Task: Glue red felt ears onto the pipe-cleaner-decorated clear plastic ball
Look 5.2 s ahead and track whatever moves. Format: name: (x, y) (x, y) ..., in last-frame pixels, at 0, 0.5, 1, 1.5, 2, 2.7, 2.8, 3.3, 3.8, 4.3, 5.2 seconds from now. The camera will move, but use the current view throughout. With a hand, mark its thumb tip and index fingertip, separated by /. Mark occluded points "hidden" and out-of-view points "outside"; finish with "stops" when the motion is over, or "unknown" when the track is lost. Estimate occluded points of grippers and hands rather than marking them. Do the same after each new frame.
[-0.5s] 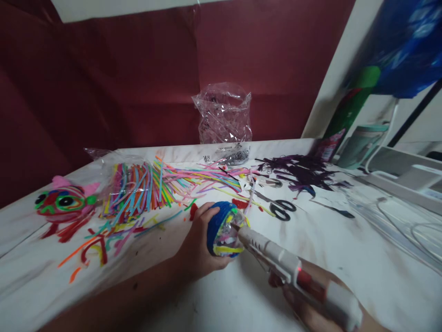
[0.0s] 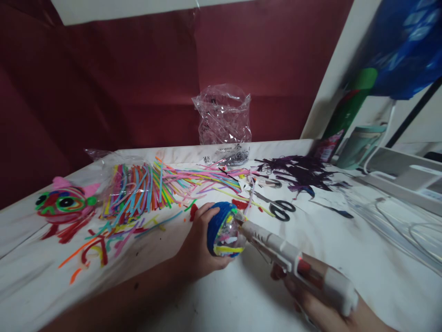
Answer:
white hot glue gun: (293, 260) (293, 262) (293, 265) (291, 267) (292, 267) (291, 266) (291, 268) (292, 265) (288, 264) (277, 267) (284, 263)

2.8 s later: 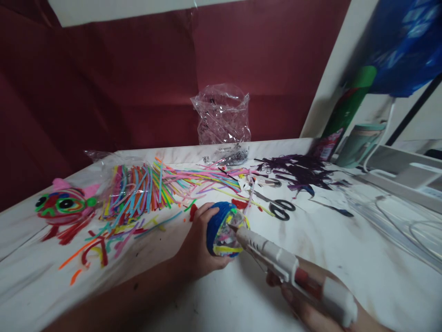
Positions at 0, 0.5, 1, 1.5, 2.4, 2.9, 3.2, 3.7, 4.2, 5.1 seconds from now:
white hot glue gun: (289, 267) (290, 264) (287, 263) (275, 267) (283, 262) (284, 261) (285, 257) (284, 262) (279, 257) (284, 261)
right hand: (286, 290)/(278, 293) (285, 284)/(274, 282) (282, 281)/(277, 286) (274, 284)/(271, 292) (279, 279)/(284, 294) (280, 282)/(277, 287) (280, 278)/(274, 285) (282, 282)/(271, 278) (279, 279)/(279, 287) (281, 279)/(271, 277)

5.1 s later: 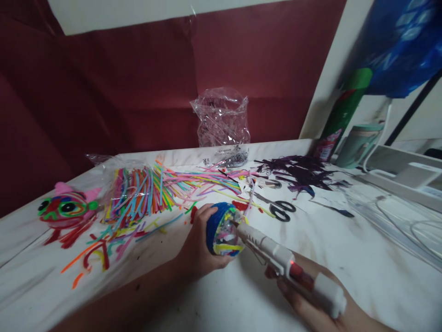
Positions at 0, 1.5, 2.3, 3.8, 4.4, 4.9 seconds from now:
white hot glue gun: (285, 262) (281, 253) (283, 262) (287, 266) (286, 269) (283, 266)
right hand: (282, 280)/(272, 278) (277, 271)/(273, 276) (279, 280)/(280, 291) (282, 283)/(286, 295) stops

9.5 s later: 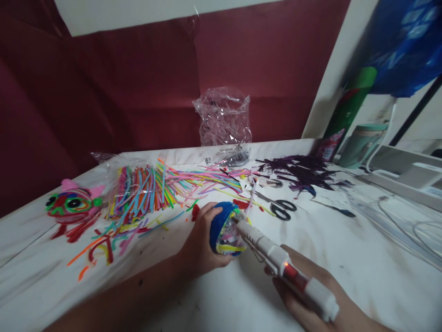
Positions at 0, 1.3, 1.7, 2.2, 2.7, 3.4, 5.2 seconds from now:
white hot glue gun: (281, 262) (287, 252) (288, 253) (287, 255) (287, 258) (289, 252) hidden
right hand: (279, 280)/(279, 291) (279, 272)/(273, 276) stops

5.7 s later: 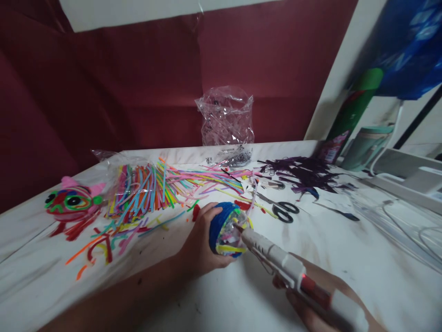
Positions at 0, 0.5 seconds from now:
white hot glue gun: (296, 274) (291, 264)

